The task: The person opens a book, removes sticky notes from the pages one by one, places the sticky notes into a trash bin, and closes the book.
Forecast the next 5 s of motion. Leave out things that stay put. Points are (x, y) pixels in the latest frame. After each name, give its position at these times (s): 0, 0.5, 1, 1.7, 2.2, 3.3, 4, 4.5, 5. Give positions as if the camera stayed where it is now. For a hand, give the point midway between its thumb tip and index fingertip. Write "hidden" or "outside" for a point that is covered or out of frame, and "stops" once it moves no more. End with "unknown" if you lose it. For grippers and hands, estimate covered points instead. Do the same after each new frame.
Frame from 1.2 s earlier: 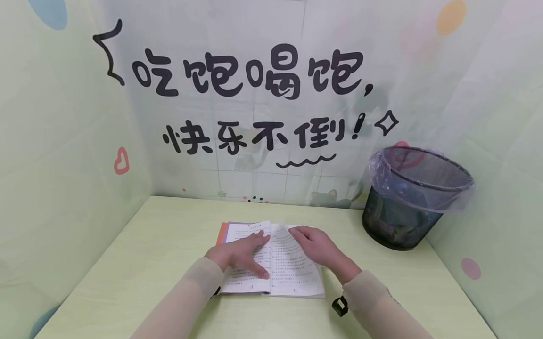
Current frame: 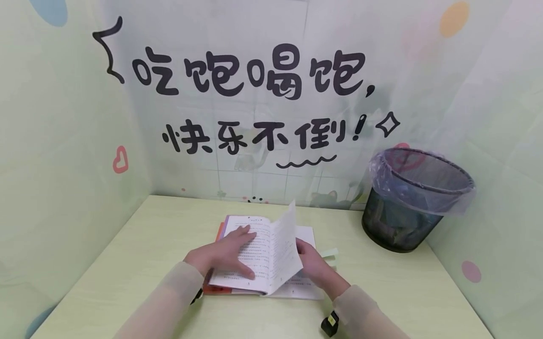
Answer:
left hand: (248, 253) (224, 258) (215, 256) (254, 248) (261, 252) (262, 254) unknown
right hand: (276, 245) (255, 254) (248, 266) (248, 268) (249, 269) (293, 253) (287, 256) (287, 262) (290, 264)

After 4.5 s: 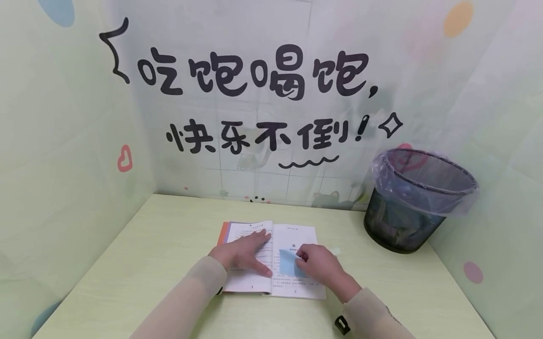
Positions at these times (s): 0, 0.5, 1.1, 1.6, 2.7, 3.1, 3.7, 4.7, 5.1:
blue square sticky note: (291, 263) (292, 264) (296, 263) (318, 227) (423, 173) hidden hidden hidden hidden
pale green sticky tab: (335, 250) (335, 250) (335, 250) (335, 250) (335, 250) (335, 250) (335, 250) (324, 254) (326, 255)
right hand: (289, 261) (292, 263) (298, 262) (320, 230) (436, 166) (415, 173) (345, 205) (316, 257) (318, 257)

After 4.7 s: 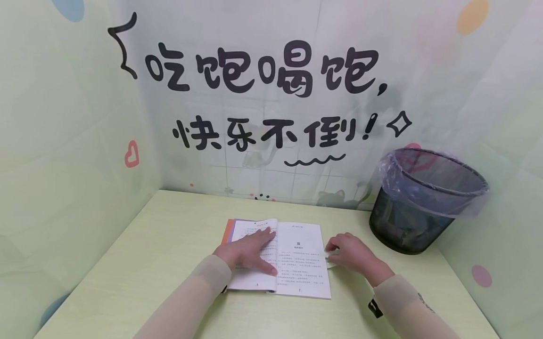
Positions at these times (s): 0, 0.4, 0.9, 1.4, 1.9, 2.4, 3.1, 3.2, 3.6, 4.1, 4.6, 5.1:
pale green sticky tab: (330, 253) (331, 254) (330, 256) (329, 257) (340, 238) (352, 210) (407, 167) (414, 167) hidden hidden hidden hidden
right hand: (321, 255) (323, 255) (327, 257) (328, 257) (337, 240) (349, 212) (407, 171) (415, 171) (427, 170) (383, 187) (324, 234) (315, 254)

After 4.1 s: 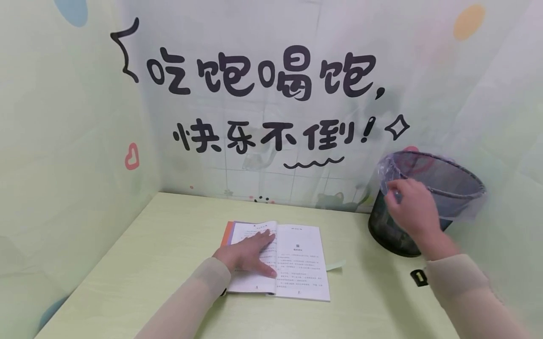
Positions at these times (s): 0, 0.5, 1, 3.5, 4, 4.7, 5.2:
left hand: (269, 254) (269, 254) (269, 254) (267, 253) (266, 251) (238, 252) (225, 243)
right hand: (381, 189) (324, 236) (314, 256) unknown

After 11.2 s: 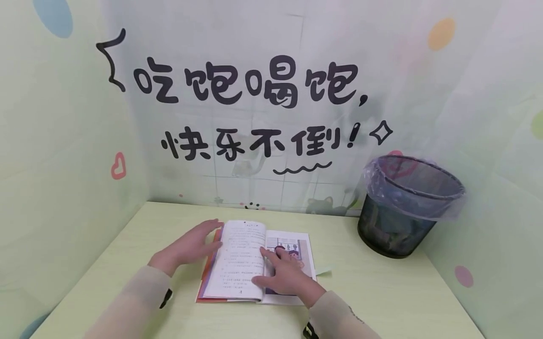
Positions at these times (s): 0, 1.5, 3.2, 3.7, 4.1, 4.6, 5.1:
right hand: (250, 262) (297, 248) (286, 240) unknown

